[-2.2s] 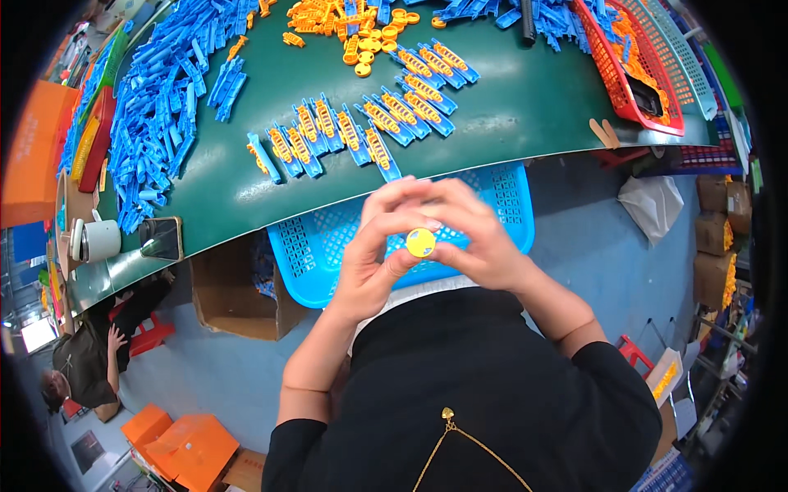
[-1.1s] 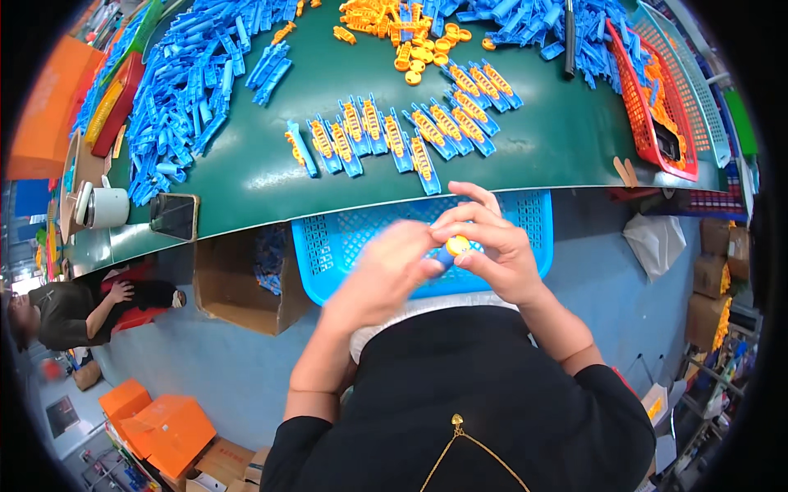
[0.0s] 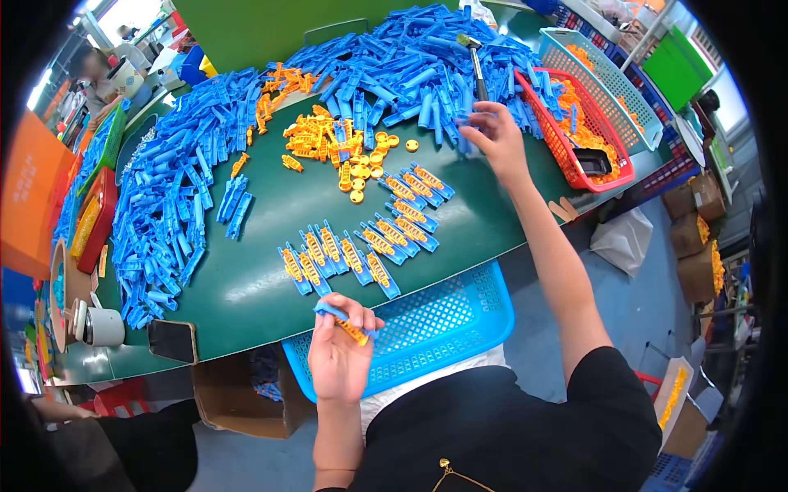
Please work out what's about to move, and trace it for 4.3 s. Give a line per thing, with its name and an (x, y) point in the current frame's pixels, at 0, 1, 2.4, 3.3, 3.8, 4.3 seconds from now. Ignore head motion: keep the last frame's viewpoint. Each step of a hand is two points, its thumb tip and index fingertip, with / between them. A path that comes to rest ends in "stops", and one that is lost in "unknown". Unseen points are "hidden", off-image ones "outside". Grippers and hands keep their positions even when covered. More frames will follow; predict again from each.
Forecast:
blue half shell with orange insert: (346, 323) (377, 319) (383, 313) (375, 308) (369, 324) (388, 302)
blue half shell cover: (465, 135) (379, 305) (382, 306) (373, 299) (370, 327) (391, 306)
left hand: (319, 313)/(343, 296) (363, 315)/(354, 289) (381, 325)/(372, 315) (359, 313)/(387, 315) (350, 335)/(343, 323) (292, 287)/(290, 257)
right hand: (463, 134)/(473, 111) (398, 326)/(383, 299) (400, 318)/(398, 302) (388, 310)/(382, 291) (378, 337)/(378, 317) (394, 313)/(394, 294)

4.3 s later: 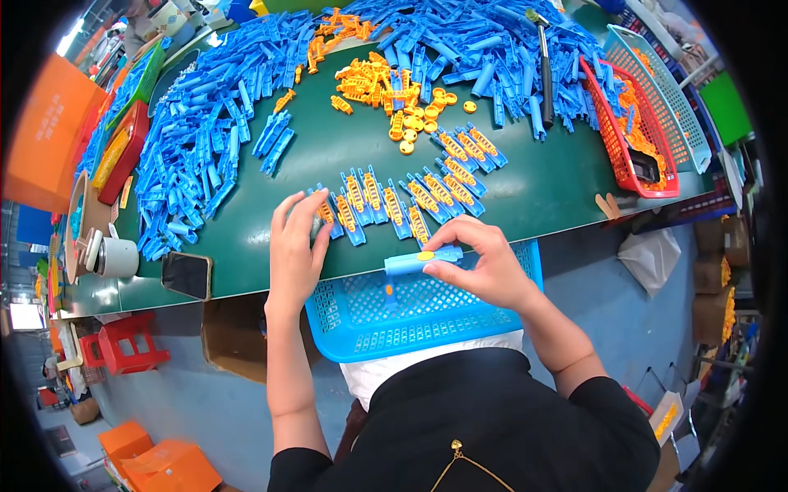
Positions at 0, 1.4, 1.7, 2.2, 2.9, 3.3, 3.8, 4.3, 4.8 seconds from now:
blue half shell with orange insert: (424, 260) (403, 264) (400, 264) (396, 275) (389, 290) (414, 297) stops
blue half shell cover: (424, 264) hidden hidden hidden (388, 289) (414, 297) stops
round yellow cap: hidden (403, 257) (400, 258) (395, 260) (394, 308) (407, 315) stops
blue half shell with orange insert: (327, 215) (327, 215) (327, 215) (327, 215) (327, 215) (326, 220) (353, 254) (416, 251) (412, 248)
blue half shell cover: hidden hidden hidden hidden hidden hidden (530, 137) (453, 247) (421, 234)
left hand: (325, 227)/(329, 195) (423, 266)/(383, 245) (421, 273)/(381, 243) (374, 259)/(400, 253) (382, 278)/(395, 245) (318, 227)/(319, 207) (346, 239)/(359, 213) (403, 247)/(405, 217) (408, 244)/(405, 215)
right hand: (430, 270)/(434, 251) (406, 270)/(387, 253) (403, 271)/(382, 254) (398, 268)/(380, 253) (494, 153)/(488, 142) (489, 87)/(478, 78) (522, 137)/(525, 125) (465, 260)/(459, 231) (435, 258)/(427, 234)

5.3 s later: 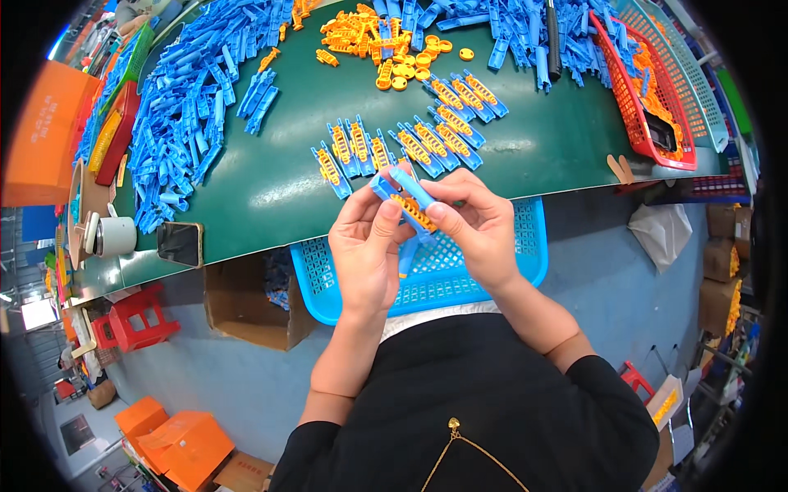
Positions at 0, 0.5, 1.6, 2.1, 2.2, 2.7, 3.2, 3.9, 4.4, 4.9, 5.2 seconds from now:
blue half shell with orange insert: (405, 209) (408, 207) (385, 228) (399, 230) (386, 241) (401, 240) (415, 231) (489, 152) (475, 159) (442, 202) (444, 207)
blue half shell cover: (414, 189) (408, 199) (386, 224) (400, 227) (386, 237) (397, 239) (412, 230) (487, 154) (474, 161) (441, 206) (444, 211)
round yellow cap: (399, 82) (399, 82) (399, 82) (399, 82) (399, 82) (399, 82) (399, 82) hidden hidden (364, 215) (372, 225)
left hand: (394, 201)/(393, 170) (406, 193)/(401, 165) (400, 241)/(367, 222) (404, 243)/(389, 224) (403, 250)/(382, 227) (413, 245)/(422, 241) (391, 212)/(418, 201) (396, 90)/(390, 78) (396, 108)/(391, 99) (363, 213)/(367, 194) (368, 226)/(368, 209)
right hand: (431, 214)/(421, 187) (428, 211)/(416, 186) (417, 231)/(422, 190) (417, 237)/(416, 214) (414, 240)/(412, 212) (420, 244)/(421, 229) (429, 230)/(421, 188) (498, 166)/(499, 136) (476, 179)/(468, 147) (429, 217)/(428, 181) (418, 225)/(427, 195)

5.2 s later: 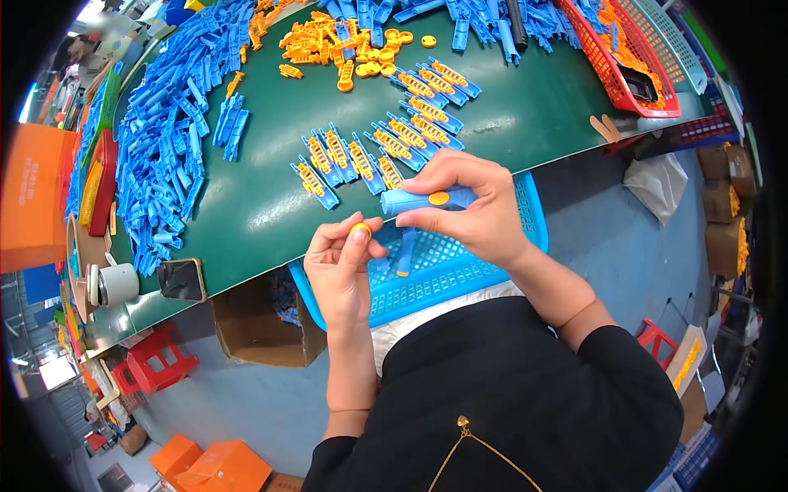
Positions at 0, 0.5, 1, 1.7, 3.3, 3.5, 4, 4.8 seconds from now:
blue half shell with orange insert: (428, 200) (418, 218) (416, 245) (433, 256) hidden hidden hidden hidden
blue half shell cover: (428, 204) (418, 221) hidden hidden hidden hidden hidden hidden
round yellow cap: (361, 231) (347, 213) (391, 252) (412, 281) (421, 298) (421, 297) (422, 270) (429, 267)
left hand: (357, 233)/(354, 216) (341, 223)/(345, 200) (397, 269)/(361, 214) (420, 298)/(370, 208) (429, 315)/(386, 253) (428, 313)/(388, 249) (431, 282)/(420, 253) (417, 268)/(436, 220)
right hand: (406, 223)/(409, 192) (402, 237)/(400, 207) (407, 267)/(400, 232) (428, 280)/(407, 258) (436, 289)/(404, 283) (438, 288)/(406, 287) (436, 257)/(422, 284) (434, 240)/(428, 273)

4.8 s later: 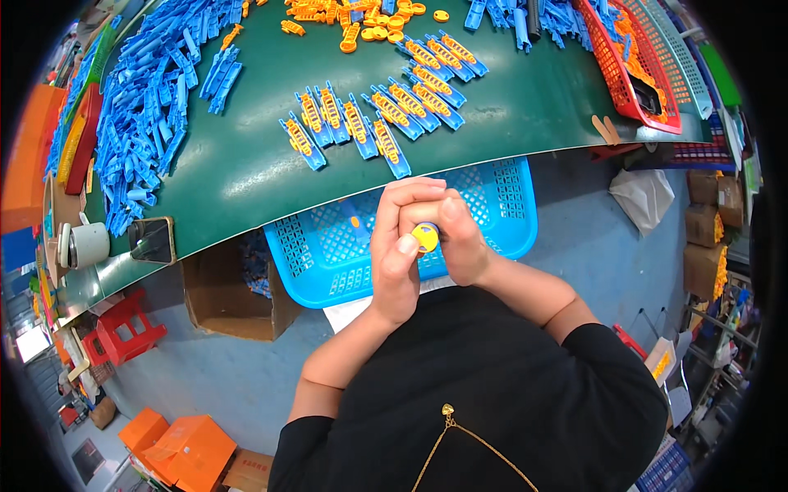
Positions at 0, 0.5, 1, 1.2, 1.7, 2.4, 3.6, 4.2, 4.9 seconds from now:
blue half shell with orange insert: hidden (427, 241) (421, 238) (423, 234) (407, 230) hidden (388, 247) (420, 203) (420, 203)
blue half shell cover: hidden (427, 241) (421, 238) (423, 234) (407, 230) hidden (388, 247) (420, 203) (420, 203)
round yellow cap: (425, 237) (410, 237) (402, 236) (405, 232) (390, 230) (398, 248) (391, 241) hidden hidden
left hand: (410, 238)/(431, 191) (411, 255)/(417, 211) (412, 257)/(415, 213) (411, 252)/(411, 195) (418, 238)/(406, 204) (413, 236)/(393, 230) (421, 259)/(391, 267) (220, 100)/(214, 105) (300, 33)/(306, 27)
right hand: (431, 211)/(416, 248) (420, 256)/(401, 228) (403, 260)/(404, 220) (404, 259)/(404, 218) (396, 251)/(386, 209) (365, 256)/(415, 223) (385, 293)/(407, 226) (407, 185)/(419, 176) (491, 18)/(476, 15)

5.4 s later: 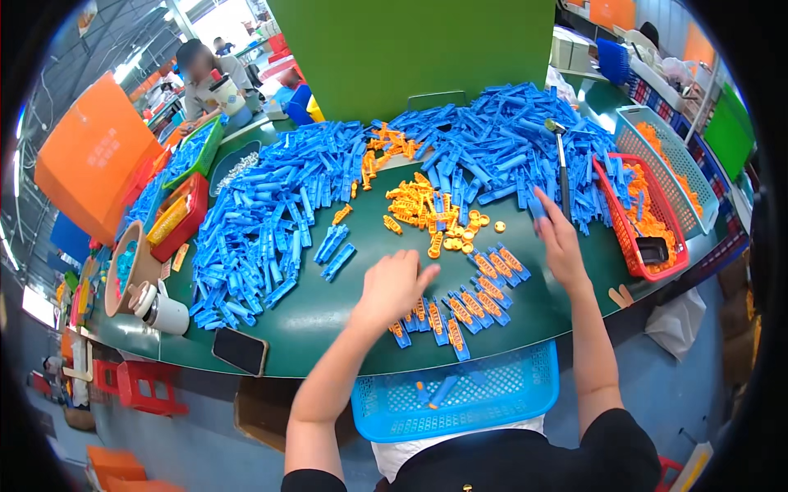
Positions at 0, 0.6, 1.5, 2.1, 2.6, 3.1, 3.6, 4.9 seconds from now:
blue half shell with orange insert: (398, 331) (389, 330) (376, 328) (389, 378) (420, 356) (446, 410) (450, 407) (437, 367)
blue half shell cover: (537, 207) (546, 280) (559, 273) (436, 378) (464, 335) (440, 359) (531, 324) (441, 357)
left hand: (434, 272)/(413, 271) (398, 320)/(402, 307) (382, 334)/(369, 329) (378, 370)/(389, 356) (398, 347)/(417, 329) (402, 360)/(406, 351) (446, 408)/(442, 400) (424, 358)/(426, 337)
right hand: (541, 225)/(532, 201) (548, 284)/(551, 264) (557, 285)/(556, 271) (446, 391)/(433, 373) (474, 352)/(466, 325) (458, 367)/(457, 346) (535, 343)/(534, 320) (448, 375)/(446, 352)

